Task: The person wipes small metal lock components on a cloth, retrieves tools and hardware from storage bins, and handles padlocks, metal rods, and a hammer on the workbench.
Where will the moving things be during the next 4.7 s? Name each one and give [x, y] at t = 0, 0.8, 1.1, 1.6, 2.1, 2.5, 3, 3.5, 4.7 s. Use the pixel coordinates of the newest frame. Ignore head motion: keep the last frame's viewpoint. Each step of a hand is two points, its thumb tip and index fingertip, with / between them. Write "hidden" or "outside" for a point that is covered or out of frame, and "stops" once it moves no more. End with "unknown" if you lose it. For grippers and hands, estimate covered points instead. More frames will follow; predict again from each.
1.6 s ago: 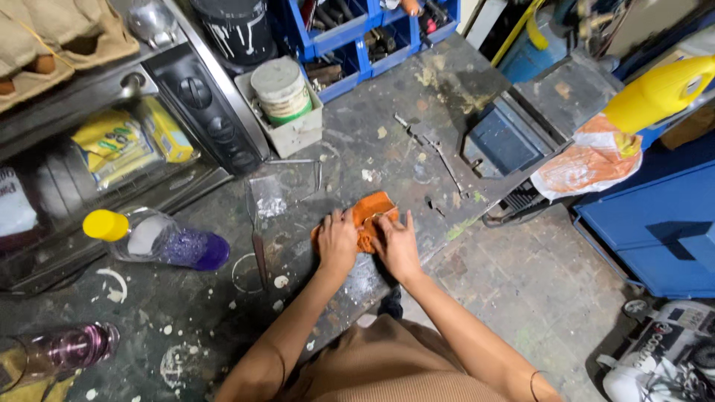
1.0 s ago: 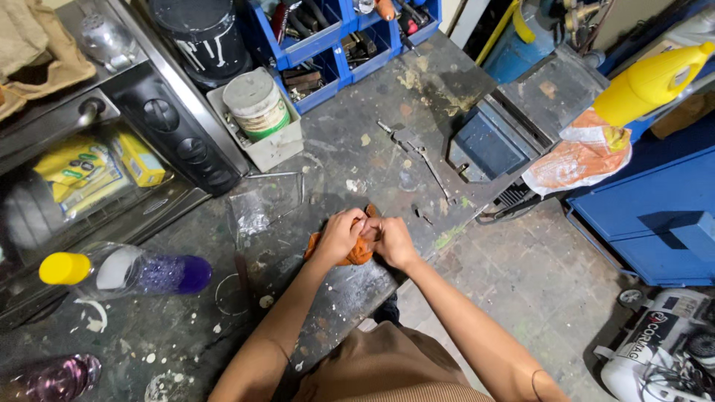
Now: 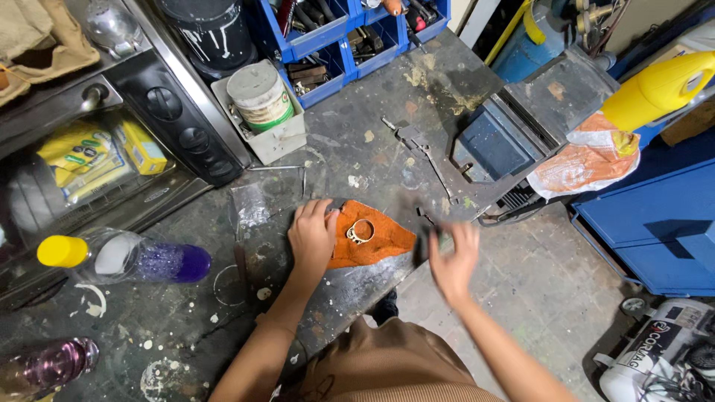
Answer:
orange cloth: [369, 237] [362, 258] [364, 249] [358, 251] [348, 260] [339, 260] [342, 261] [362, 252] [362, 252]
short silver metal pin: [388, 123] hidden hidden hidden hidden [311, 294] [348, 227] hidden hidden
left hand: [338, 212]/[330, 203] [342, 320]/[354, 304] [337, 305]/[346, 290] [333, 284]/[339, 266] [327, 284]/[332, 276] [325, 320]/[325, 317] [335, 266]/[332, 261] [367, 253]/[368, 244] [323, 82]/[322, 83]
right hand: [434, 234]/[440, 228] [379, 160]/[381, 157] [340, 275]/[343, 265] [361, 290]/[347, 269] [343, 295]/[342, 280] [339, 290]/[339, 278] [361, 233]/[370, 231] [346, 74]/[349, 80] [427, 218]/[429, 220]

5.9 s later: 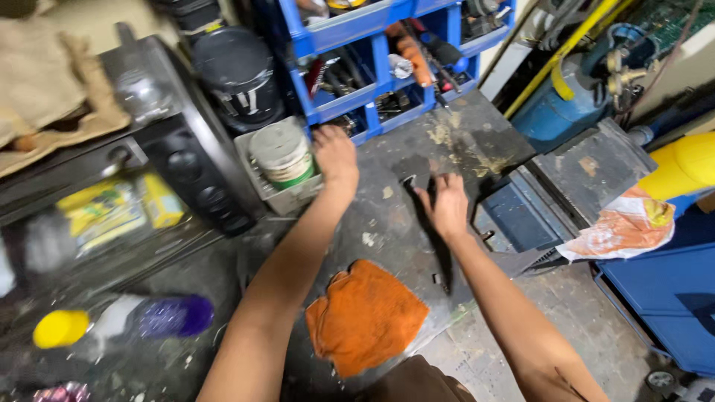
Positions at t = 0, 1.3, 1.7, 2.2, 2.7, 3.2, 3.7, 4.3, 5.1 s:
orange cloth: [365, 317] [350, 327] [345, 325] [348, 324] [350, 322] [350, 320] [355, 319] [357, 324] [365, 332]
flat gray metal plate: [412, 184] [363, 291] [375, 294] [373, 308] [376, 294] [383, 289] [371, 308] [372, 305] [368, 169]
left hand: [336, 136]/[327, 127] [346, 358]/[325, 315] [345, 359]/[325, 315] [345, 360]/[326, 316] [344, 360]/[326, 317] [343, 359]/[326, 317] [360, 317]/[358, 313] [340, 308]/[331, 289] [339, 315]/[334, 296]
right hand: [418, 191]/[433, 172] [355, 310]/[366, 290] [367, 313]/[379, 294] [369, 332]/[375, 303] [371, 317]/[378, 290] [387, 300]/[385, 291] [386, 310]/[372, 303] [381, 340]/[378, 324] [371, 170]/[374, 178]

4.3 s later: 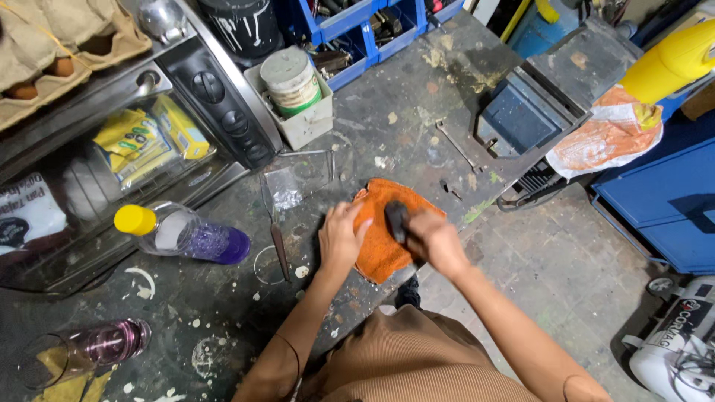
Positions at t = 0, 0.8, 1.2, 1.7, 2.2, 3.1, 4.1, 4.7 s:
orange cloth: [387, 230] [395, 236] [396, 223] [397, 219] [400, 223] [393, 229] [387, 241] [391, 246]
flat gray metal plate: [397, 220] [377, 100] hidden hidden hidden hidden hidden hidden
slim silver wrench: [457, 146] [457, 146] [457, 146] [457, 146] [463, 141] [392, 217] hidden hidden
left hand: [370, 218]/[360, 202] [370, 224]/[363, 208] [365, 192]/[362, 186] [369, 198]/[369, 188] [366, 213]/[364, 207] [364, 217]/[359, 209] [374, 247]/[379, 223] [368, 223]/[374, 213]
right hand: [410, 242]/[407, 226] [383, 97]/[385, 107] [357, 56]/[366, 67] [346, 45]/[343, 49] [477, 170]/[489, 164] [422, 222]/[421, 223] [416, 229]/[415, 215] [406, 218]/[411, 214]

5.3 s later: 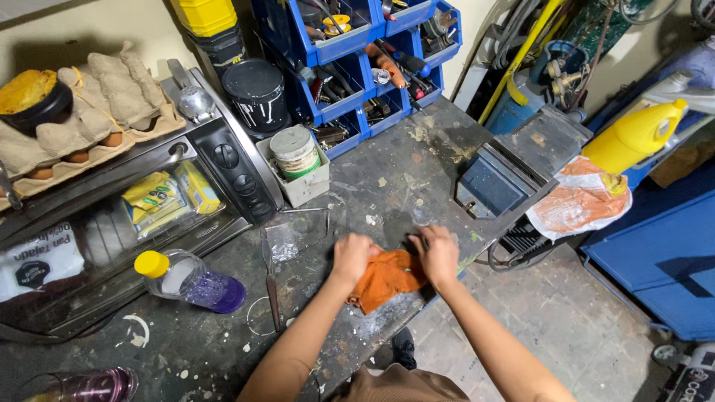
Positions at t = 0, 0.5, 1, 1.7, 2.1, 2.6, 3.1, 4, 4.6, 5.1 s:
orange cloth: [388, 278] [385, 278] [381, 281] [380, 274] [376, 276] [385, 282] [384, 265] [382, 261] stops
slim silver wrench: hidden hidden [399, 268] [389, 266] [393, 269] [392, 224] [363, 135] hidden hidden hidden
left hand: [375, 251]/[373, 250] [387, 271]/[381, 270] [377, 241]/[377, 242] [374, 267]/[370, 260] [365, 265]/[372, 261] [376, 235]/[371, 218] [360, 254]/[356, 248] [348, 248]/[347, 246] [358, 253]/[356, 248] [369, 265]/[367, 260]
right hand: [413, 238]/[419, 232] [436, 254]/[441, 249] [411, 269]/[414, 263] [407, 289]/[405, 278] [405, 276]/[408, 271] [410, 245]/[413, 250] [374, 148]/[375, 154] [364, 126]/[370, 134] [440, 189]/[445, 193] [421, 258]/[431, 252]

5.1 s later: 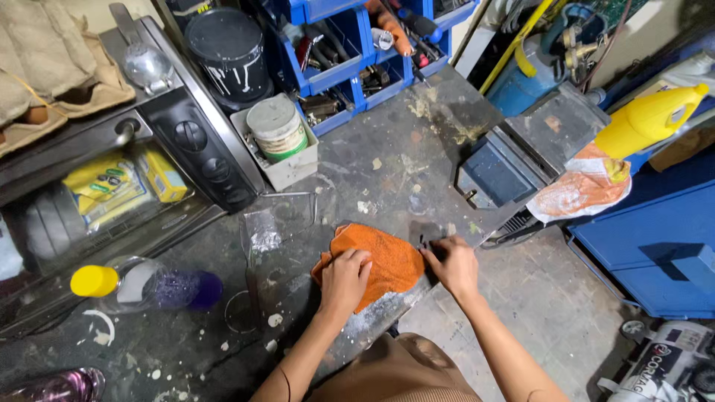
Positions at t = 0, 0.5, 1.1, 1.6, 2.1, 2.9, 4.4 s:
orange cloth: [380, 262] [377, 261] [384, 263] [379, 261] [376, 268] [377, 265] [425, 218]
small dark metal lock piece: [423, 242] [405, 234] [347, 123] hidden hidden hidden hidden
left hand: [370, 262]/[368, 256] [361, 266]/[358, 258] [352, 260]/[349, 259] [348, 265]/[345, 262] [351, 266]/[347, 256] [353, 234]/[357, 219] [418, 210]/[396, 194]
right hand: [423, 252]/[434, 245] [418, 230]/[416, 218] [358, 121]/[364, 121] [352, 110]/[360, 109] [407, 253]/[414, 241] [420, 264]/[427, 254] [436, 226]/[434, 222]

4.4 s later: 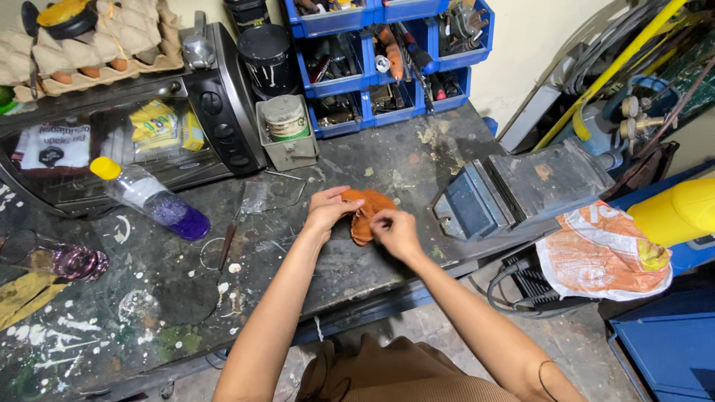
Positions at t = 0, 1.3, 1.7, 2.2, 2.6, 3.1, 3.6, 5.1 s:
orange cloth: [366, 214] [369, 93] [335, 204] [347, 203] [348, 198] [357, 205] [355, 216] [352, 198]
left hand: [358, 204]/[349, 188] [340, 56]/[343, 49] [311, 235]/[315, 230] [319, 183]/[316, 163] [313, 229]/[313, 221] [344, 248]/[341, 241] [337, 241]/[338, 229] [344, 238]/[348, 229]
right hand: [374, 224]/[374, 221] [454, 62]/[458, 60] [390, 237]/[389, 236] [392, 195]/[401, 188] [382, 237]/[384, 230] [398, 224]/[397, 204] [198, 197]/[216, 157] [316, 183]/[315, 176]

